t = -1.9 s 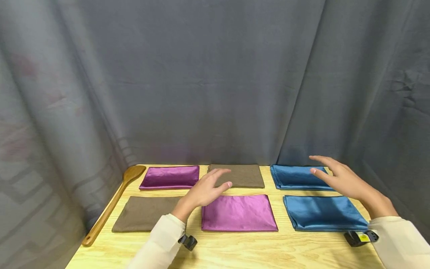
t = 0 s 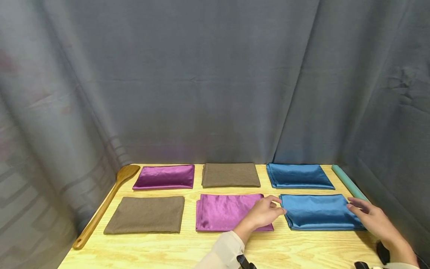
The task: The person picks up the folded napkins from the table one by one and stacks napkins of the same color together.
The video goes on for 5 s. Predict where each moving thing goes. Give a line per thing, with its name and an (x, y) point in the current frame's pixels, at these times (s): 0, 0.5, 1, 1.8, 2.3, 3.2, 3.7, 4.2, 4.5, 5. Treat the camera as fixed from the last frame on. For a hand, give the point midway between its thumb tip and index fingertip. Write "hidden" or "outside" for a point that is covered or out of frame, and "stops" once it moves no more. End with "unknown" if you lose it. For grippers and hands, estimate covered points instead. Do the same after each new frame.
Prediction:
blue satin folded napkin: (320, 212) (320, 212) (319, 212) (319, 214) (318, 212) (309, 194) (307, 184) (302, 178) (301, 174) (300, 174)
left hand: (289, 209) (294, 209) (297, 210) (300, 212) (298, 211) (281, 192) (279, 183) (277, 177) stops
right hand: (354, 202) (354, 203) (351, 205) (348, 210) (347, 209) (346, 191) (341, 181) (334, 175) (334, 171) (332, 171)

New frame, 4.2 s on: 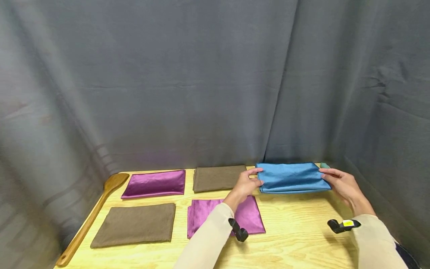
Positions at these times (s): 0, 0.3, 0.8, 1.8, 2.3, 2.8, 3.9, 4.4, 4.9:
left hand: (268, 178) (268, 175) (269, 175) (269, 176) (268, 177) (267, 177) (231, 175) (199, 196) (191, 212)
right hand: (322, 173) (322, 169) (321, 169) (319, 172) (321, 174) (322, 174) (313, 170) (289, 184) (269, 197)

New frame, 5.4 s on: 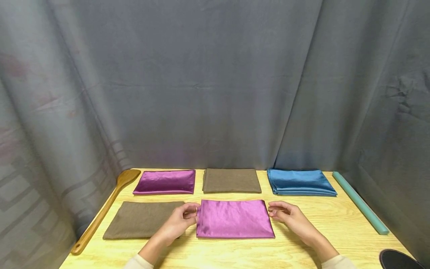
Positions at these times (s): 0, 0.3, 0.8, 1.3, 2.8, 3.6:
purple satin folded napkin: (234, 219) (235, 219) (235, 221) (236, 221) (235, 214) (225, 204)
left hand: (201, 216) (204, 217) (211, 220) (215, 222) (206, 210) (194, 201)
right hand: (275, 210) (273, 213) (269, 214) (268, 215) (268, 213) (260, 203)

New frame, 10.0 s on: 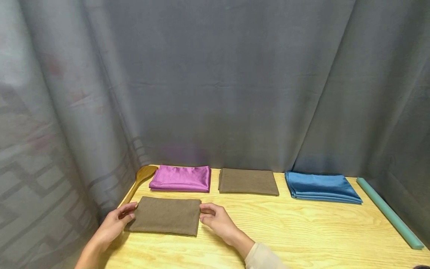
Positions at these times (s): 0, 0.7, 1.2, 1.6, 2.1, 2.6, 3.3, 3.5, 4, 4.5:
brown folded napkin: (166, 215) (165, 216) (166, 217) (167, 217) (169, 218) (170, 217) (190, 207) (197, 204) (217, 195) (230, 191)
left hand: (135, 212) (140, 212) (145, 212) (147, 212) (151, 215) (152, 214) (165, 205) (171, 202) (190, 192) (204, 187)
right hand: (201, 216) (199, 218) (198, 220) (197, 219) (198, 219) (203, 216) (224, 206) (231, 203) (251, 195) (264, 192)

